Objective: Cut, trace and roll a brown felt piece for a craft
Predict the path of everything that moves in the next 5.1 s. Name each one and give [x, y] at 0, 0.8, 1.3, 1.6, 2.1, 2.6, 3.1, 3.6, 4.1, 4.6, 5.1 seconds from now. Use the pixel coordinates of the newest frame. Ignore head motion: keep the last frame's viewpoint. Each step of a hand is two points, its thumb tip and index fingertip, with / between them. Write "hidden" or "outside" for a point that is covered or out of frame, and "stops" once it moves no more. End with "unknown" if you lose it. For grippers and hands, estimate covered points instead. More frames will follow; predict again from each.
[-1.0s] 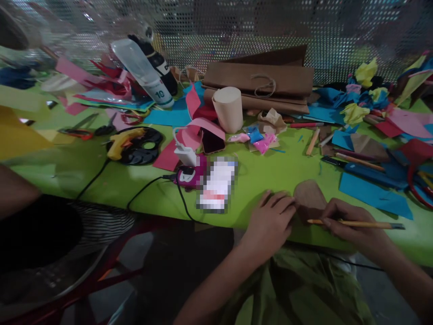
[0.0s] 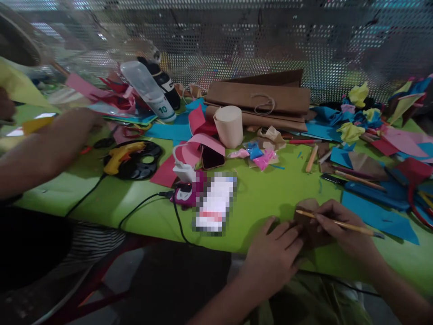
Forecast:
brown felt piece: [311, 224] [313, 223] [317, 224] [316, 222] [307, 216] [312, 222] [315, 223] [309, 220] [308, 219] [313, 222] [309, 218]
yellow pencil: [340, 224] [352, 224] [364, 225] [365, 229] [339, 231] [355, 231] [373, 235] [351, 235] [345, 240] [371, 238] [353, 246]
left hand: [307, 260]/[307, 238] [307, 258]/[308, 238] [307, 258]/[308, 237] [307, 259]/[308, 238] [306, 259]/[308, 237] [306, 258]/[308, 237] [307, 257]/[308, 236] [305, 268]/[305, 244] [305, 267]/[304, 245] [305, 265]/[307, 240] [303, 267]/[304, 246]
right hand: [313, 215]/[319, 219] [325, 211]/[328, 216] [337, 208]/[339, 212] [334, 213]/[336, 218] [313, 223]/[316, 228] [327, 217]/[330, 222] [340, 214]/[342, 217] [323, 225]/[324, 228] [317, 230]/[319, 235] [341, 220]/[344, 224] [324, 234]/[326, 241]

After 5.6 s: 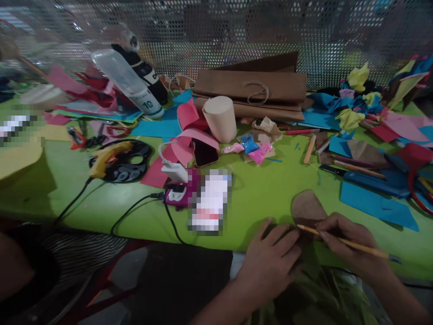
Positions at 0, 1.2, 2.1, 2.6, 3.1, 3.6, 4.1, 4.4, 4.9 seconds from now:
yellow pencil: [348, 243] [356, 250] [386, 244] [366, 254] [359, 261] [383, 256] [375, 268] [365, 265] [362, 266]
left hand: [303, 265]/[303, 245] [308, 273]/[307, 249] [309, 269]/[312, 245] [308, 277]/[310, 253] [307, 278]/[308, 253] [307, 275]/[310, 252] [305, 278]/[308, 255] [303, 282]/[308, 262] [304, 277]/[306, 248]
right hand: [318, 231]/[321, 236] [326, 237]/[329, 241] [353, 226]/[354, 229] [334, 237]/[336, 240] [326, 245]/[327, 250] [348, 234]/[349, 238] [337, 249]/[339, 254] [332, 248]/[335, 253] [328, 249]/[332, 257]

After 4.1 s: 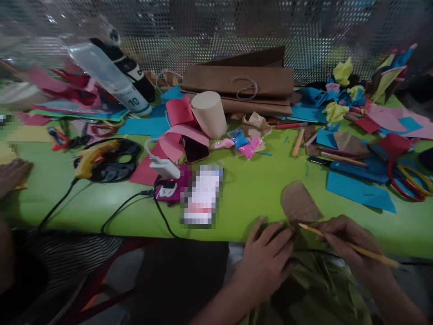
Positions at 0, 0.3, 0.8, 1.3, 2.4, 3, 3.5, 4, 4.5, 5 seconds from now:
brown felt piece: [300, 204] [301, 205] [299, 204] [300, 203] [302, 206] [299, 205] [312, 178] [322, 169] [286, 156] [283, 161]
yellow pencil: [353, 246] [346, 244] [343, 246] [343, 245] [396, 233] [363, 201] stops
left hand: [294, 262]/[297, 241] [292, 266]/[297, 248] [292, 261]/[294, 235] [296, 265]/[296, 236] [292, 250]/[296, 230] [289, 199]/[285, 191] [300, 167]/[294, 167] [314, 154]/[307, 160] [275, 145]/[272, 150] [278, 144]/[272, 152]
right hand: [322, 233]/[324, 238] [318, 232]/[321, 237] [314, 234]/[318, 241] [315, 234]/[318, 240] [362, 215]/[360, 211] [370, 205]/[352, 187] [378, 195]/[368, 180] [346, 173]/[341, 178] [385, 195]/[371, 199] [404, 199]/[396, 214]

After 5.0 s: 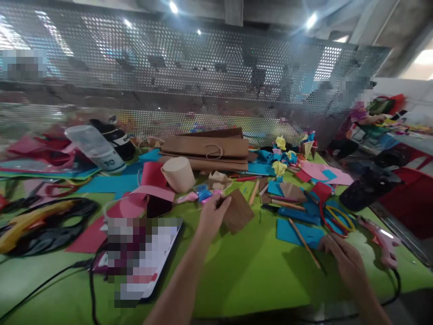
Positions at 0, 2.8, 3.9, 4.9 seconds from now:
brown felt piece: [236, 211] [238, 224] stops
crumpled beige paper: [218, 179] [218, 179] [268, 259] [261, 253]
left hand: [230, 197]/[228, 204] [231, 212]/[232, 210] [227, 208]/[228, 206] [227, 209]/[229, 208]
right hand: [325, 237]/[328, 253] [284, 164]/[285, 163] [278, 300]/[262, 268] [275, 314]/[263, 271]

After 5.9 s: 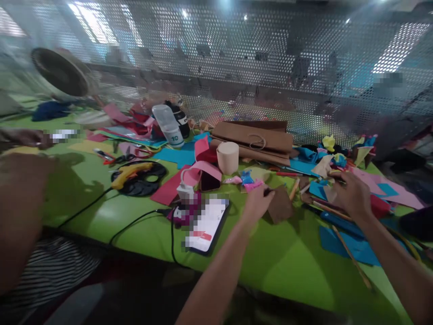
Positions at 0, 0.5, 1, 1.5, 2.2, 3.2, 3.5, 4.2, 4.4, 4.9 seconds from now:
brown felt piece: [279, 205] [288, 198] [308, 213] [294, 206] [299, 191] [289, 190] [287, 189] [289, 193] [289, 194] [291, 196]
left hand: [273, 192]/[274, 195] [279, 191]/[280, 192] [289, 192]/[290, 196] [287, 199]/[286, 199] [293, 194]/[290, 192] [286, 196]/[287, 193] [284, 195]/[286, 195] [286, 195]/[286, 197] [289, 196]/[288, 198] [293, 205]/[291, 200]
right hand: [336, 178]/[328, 175] [303, 193]/[298, 190] [315, 202]/[316, 205] [315, 192]/[311, 187] [306, 198]/[305, 193] unknown

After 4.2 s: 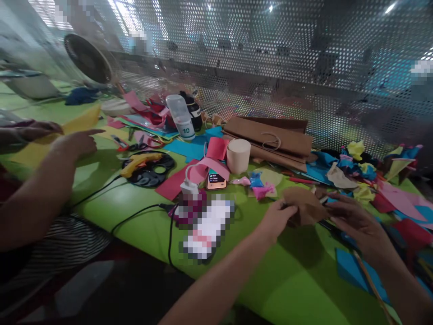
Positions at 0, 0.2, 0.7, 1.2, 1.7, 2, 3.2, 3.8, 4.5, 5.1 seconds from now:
brown felt piece: [304, 206] [305, 207] [307, 210] [314, 210] [316, 209] [319, 207] [325, 212] [325, 211] [323, 208] [319, 206]
left hand: [301, 208]/[301, 209] [305, 210]/[303, 211] [309, 221]/[307, 215] [311, 226]/[317, 221] [316, 221]/[317, 218] [313, 219]/[316, 213] [314, 227]/[321, 212] [316, 220]/[319, 216] [306, 216]/[310, 216] [304, 215]/[308, 214]

